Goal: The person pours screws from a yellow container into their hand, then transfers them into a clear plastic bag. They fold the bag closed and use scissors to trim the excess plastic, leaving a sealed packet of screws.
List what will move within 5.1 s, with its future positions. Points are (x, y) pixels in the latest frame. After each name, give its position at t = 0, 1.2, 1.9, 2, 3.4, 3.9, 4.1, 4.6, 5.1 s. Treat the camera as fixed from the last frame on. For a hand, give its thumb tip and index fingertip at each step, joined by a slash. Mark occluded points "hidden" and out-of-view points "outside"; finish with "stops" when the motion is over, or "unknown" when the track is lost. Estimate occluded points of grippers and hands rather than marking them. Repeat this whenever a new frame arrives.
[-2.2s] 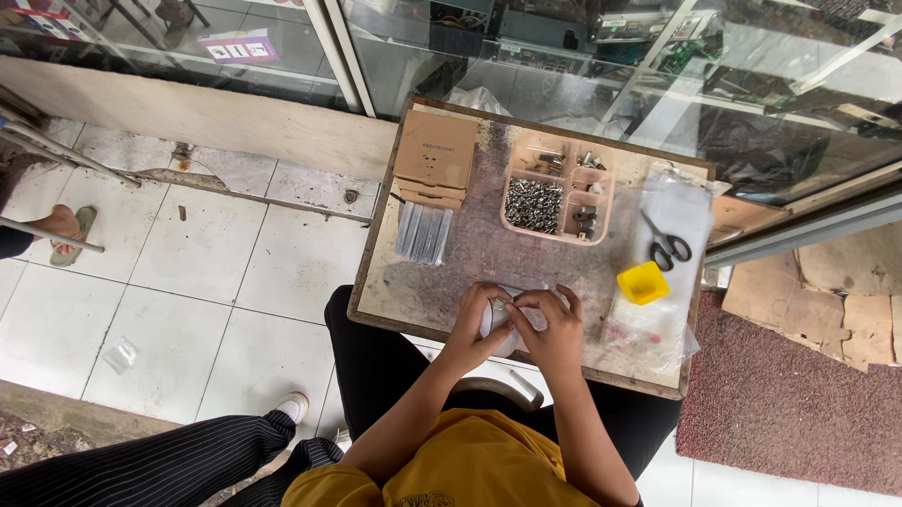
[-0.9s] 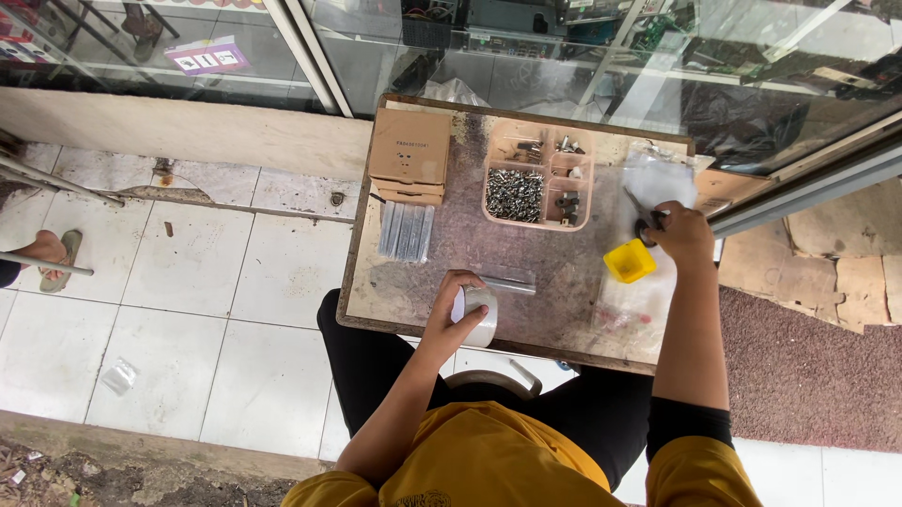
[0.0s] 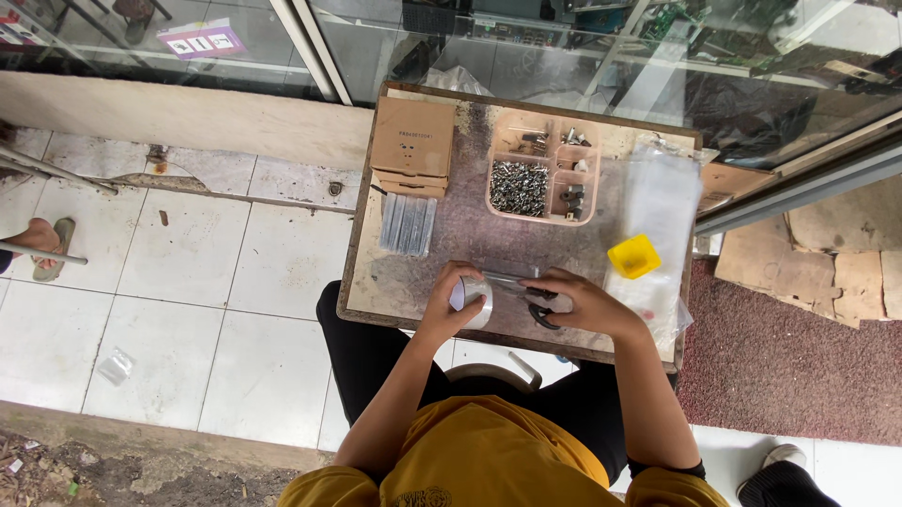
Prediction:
roll of clear tape: (472, 300) (476, 304) (474, 304) (474, 304) (466, 301) (484, 304) (484, 309) (474, 245) (463, 224)
black-handled scissors: (534, 299) (522, 300) (521, 300) (521, 300) (662, 190) (653, 189) stops
left hand: (486, 298)/(483, 278) (489, 301)/(488, 281) (487, 303)/(488, 283) (487, 303)/(488, 283) (478, 305)/(458, 256) (491, 323)/(474, 271) (497, 337)/(500, 289) (429, 295)/(423, 260) (449, 303)/(454, 276)
right hand: (543, 318)/(522, 282) (520, 311)/(507, 285) (512, 320)/(501, 286) (512, 321)/(501, 287) (647, 211)/(685, 175) (538, 288)/(528, 264) (499, 339)/(481, 280) (478, 272)/(485, 262) (465, 272)/(457, 263)

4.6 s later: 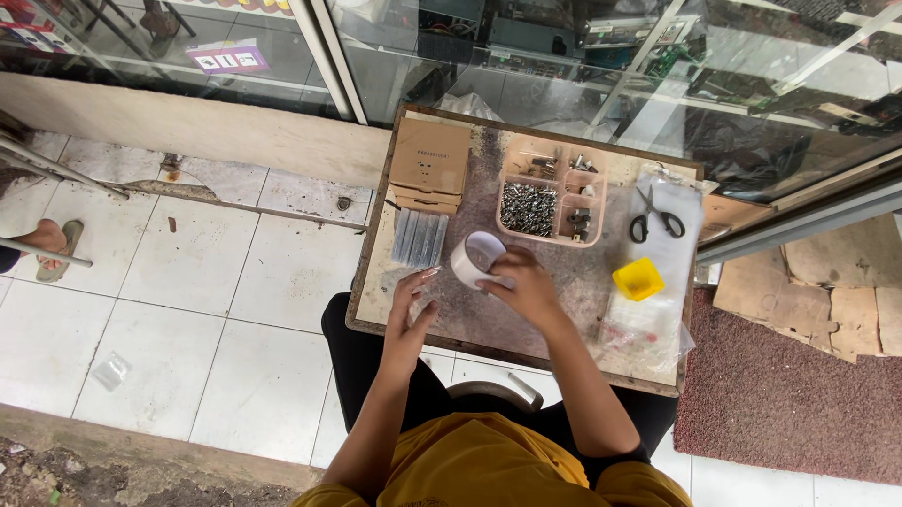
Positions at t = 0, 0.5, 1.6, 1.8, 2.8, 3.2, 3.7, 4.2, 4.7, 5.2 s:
roll of clear tape: (479, 261) (469, 239) stops
small rolled clear plastic packet: (511, 292) (511, 292) (523, 295) (520, 294) (519, 298) (512, 298) (514, 299) (515, 301) (524, 309) (530, 310)
left hand: (435, 305)/(431, 271) (453, 314)/(460, 287) (510, 301)/(515, 295) (502, 295)/(508, 291) (516, 300)/(509, 293) (505, 305)/(503, 291) (503, 300)/(502, 290) (507, 303)/(498, 301) (515, 305)/(511, 304) (516, 309)/(513, 308)
right hand: (482, 287)/(489, 278) (471, 284)/(463, 275) (541, 283)/(542, 265) (534, 292)/(533, 260) (522, 290)/(516, 265) (523, 297)/(514, 275) (518, 310)/(515, 288) (524, 308)/(520, 290) (537, 313)/(551, 286) (528, 321)/(556, 272)

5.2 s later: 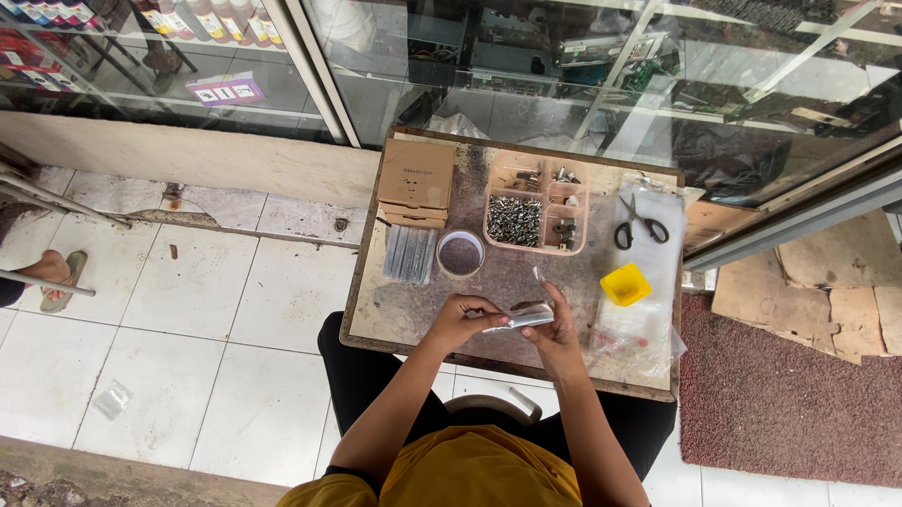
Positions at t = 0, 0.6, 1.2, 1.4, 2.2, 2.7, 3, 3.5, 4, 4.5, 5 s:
small rolled clear plastic packet: (521, 320) (523, 313) (518, 321) (517, 318) (508, 300) (499, 291) (500, 292) (502, 308) (500, 311) (450, 294) (382, 251)
left hand: (508, 320)/(505, 319) (517, 330)/(517, 313) (501, 320)/(504, 316) (502, 322)/(504, 317) (495, 314)/(498, 301) (492, 309)/(492, 296) (497, 310)/(497, 297) (494, 316)/(500, 314) (505, 331)/(504, 312) (446, 305)/(445, 299) (374, 252)/(371, 251)
right hand: (521, 332)/(546, 283) (528, 318)/(555, 285) (531, 313)/(546, 287) (529, 316)/(547, 287) (547, 294)/(552, 276) (500, 303)/(505, 302) (496, 300)/(505, 302) (506, 308)/(510, 312) (502, 311)/(507, 308) (494, 301)/(491, 296) (502, 319)/(493, 323)

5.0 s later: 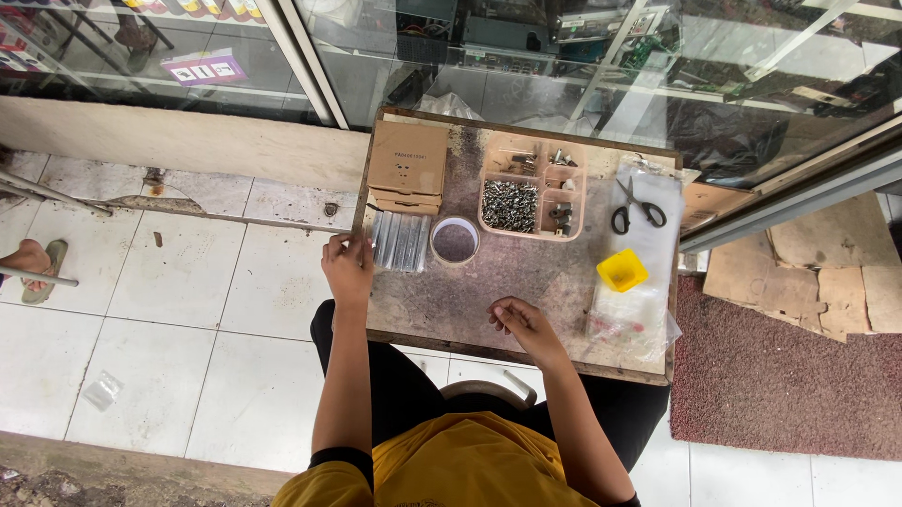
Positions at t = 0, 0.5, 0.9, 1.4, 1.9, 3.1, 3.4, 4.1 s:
small yellow container: (622, 270) (622, 270) (622, 270) (620, 269) (501, 294) stops
handful of small metal screws: hidden hidden hidden hidden hidden hidden (505, 211) (470, 297)
left hand: (365, 241)/(362, 239) (405, 248)/(384, 219) (425, 301)/(412, 269) (433, 306)/(432, 282) (466, 323)/(467, 301) (464, 332)/(475, 319) (459, 284)/(472, 260) (467, 274)/(483, 260)
right hand: (497, 308)/(489, 312) (510, 305)/(500, 307) (613, 296)/(616, 285) (602, 280)/(650, 247) (496, 274)/(511, 238) (496, 220)/(493, 214) (499, 218)/(498, 200) (479, 280)/(472, 273)

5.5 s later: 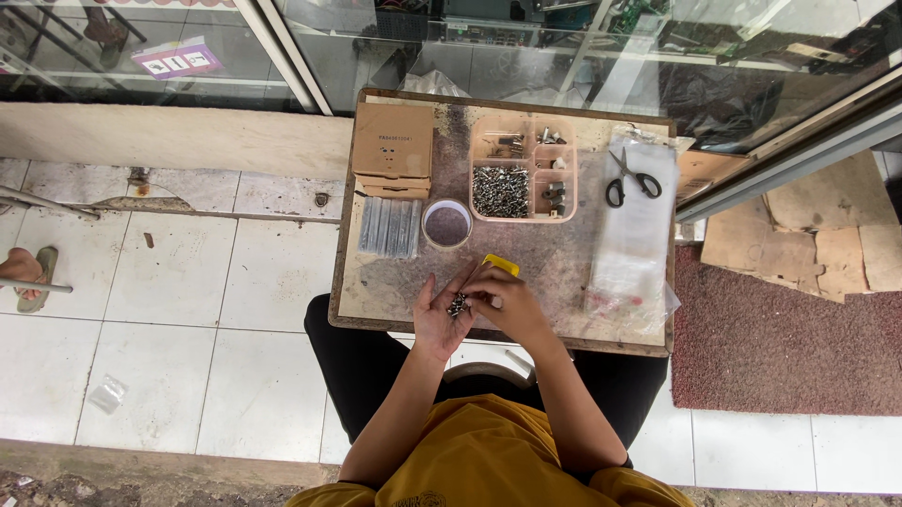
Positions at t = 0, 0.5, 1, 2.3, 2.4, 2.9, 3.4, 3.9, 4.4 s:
right hand: (468, 305)/(464, 292) (470, 300)/(469, 294) (489, 276)/(489, 268) (463, 302)/(459, 289) (460, 303)/(456, 299) (465, 300)/(461, 296) (493, 275)/(489, 272) (463, 304)/(458, 295) (461, 305)/(458, 292)

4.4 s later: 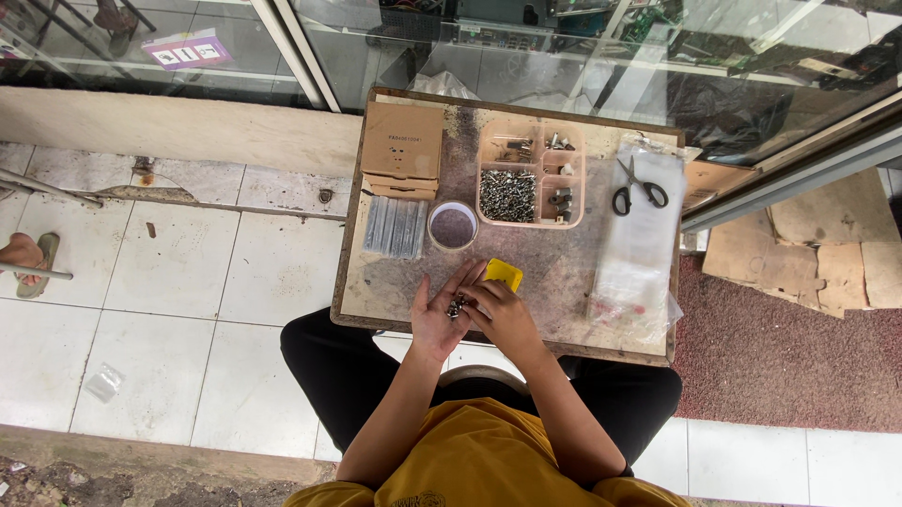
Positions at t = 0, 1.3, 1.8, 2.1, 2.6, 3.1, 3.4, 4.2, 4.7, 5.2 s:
right hand: (465, 306)/(462, 293) (488, 289)/(485, 279) (467, 301)/(464, 298) (480, 289)/(481, 283) (464, 304)/(462, 300) (472, 305)/(471, 297) (489, 287)/(486, 280) (501, 277)/(498, 266) (457, 318)/(458, 310) (494, 282)/(496, 279)

